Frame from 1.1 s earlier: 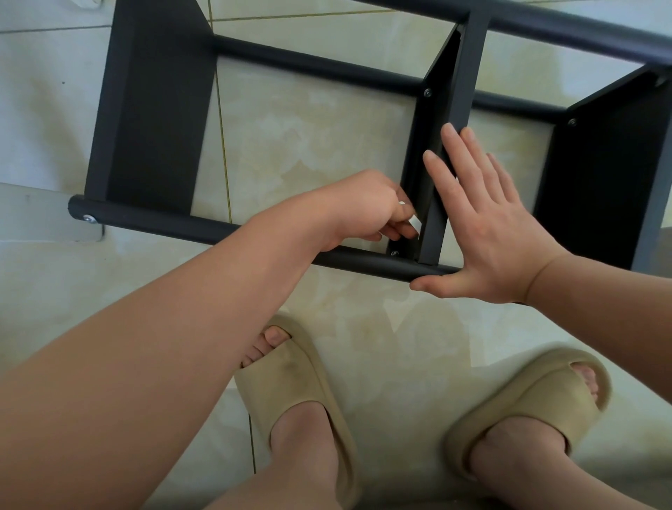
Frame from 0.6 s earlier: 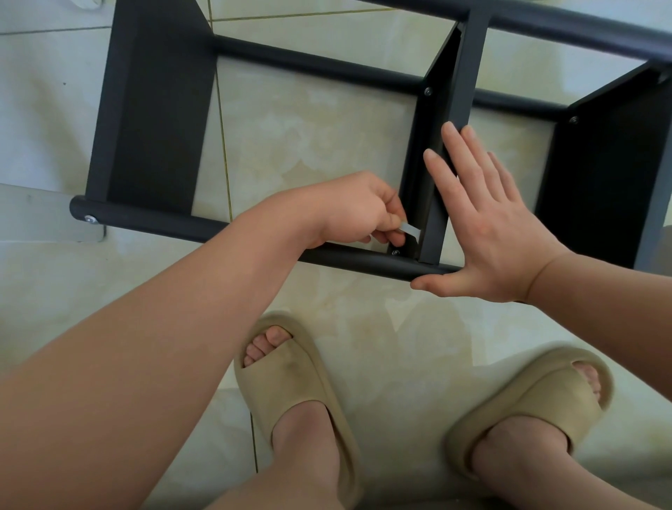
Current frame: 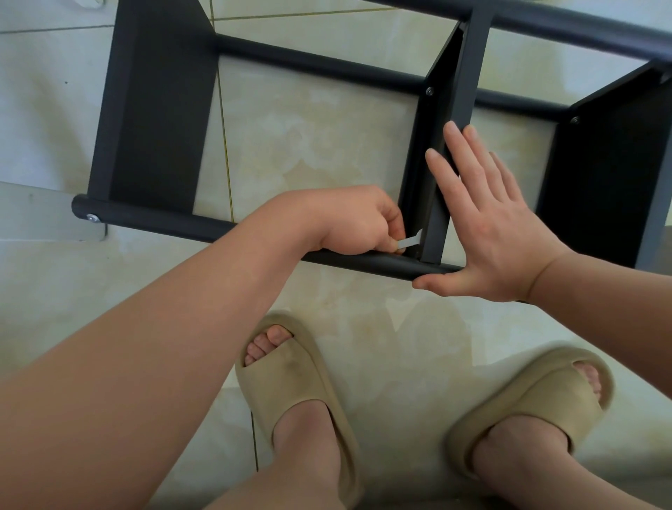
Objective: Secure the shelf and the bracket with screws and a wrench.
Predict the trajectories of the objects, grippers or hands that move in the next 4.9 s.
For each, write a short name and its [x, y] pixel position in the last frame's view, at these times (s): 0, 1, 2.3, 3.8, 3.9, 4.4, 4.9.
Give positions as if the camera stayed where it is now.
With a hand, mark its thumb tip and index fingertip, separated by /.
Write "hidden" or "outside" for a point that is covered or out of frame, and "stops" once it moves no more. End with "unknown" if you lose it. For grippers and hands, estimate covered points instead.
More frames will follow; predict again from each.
small silver wrench: [405, 243] [415, 213] [418, 207] [403, 238] [402, 241] [406, 244] [524, 148]
left hand: [394, 248]/[398, 252] [418, 210]/[415, 208] [423, 199]/[420, 207] [398, 237]/[402, 246] [398, 240]/[401, 249] [396, 246]/[394, 254] [508, 145]/[500, 163]
right hand: [405, 274]/[433, 150] [406, 274]/[432, 151] [405, 273]/[432, 151] [404, 274]/[432, 150] [405, 274]/[432, 150] [407, 276]/[432, 156] [594, 247]/[597, 136]

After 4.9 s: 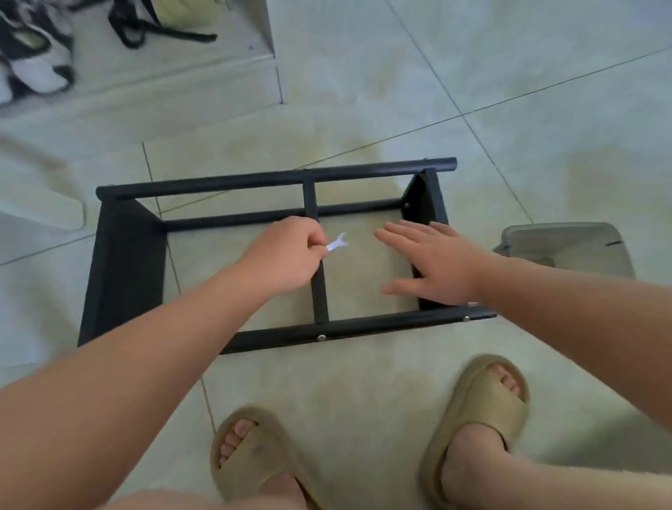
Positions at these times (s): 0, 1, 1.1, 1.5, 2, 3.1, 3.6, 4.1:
black three-tier shelf rack: [314, 258] [314, 258] [314, 258] [314, 258] [314, 258] [383, 62] [449, 2] [422, 39]
left hand: [324, 246]/[324, 256] [535, 265]/[537, 268] [539, 260]/[541, 258] [482, 228]/[481, 220] [324, 249]/[301, 218] [383, 84]/[366, 77] [456, 57]/[435, 63] [427, 96]/[417, 114]
right hand: [383, 285]/[374, 226] [566, 285]/[572, 247] [567, 281]/[572, 240] [535, 239]/[536, 189] [448, 260]/[454, 220] outside outside outside

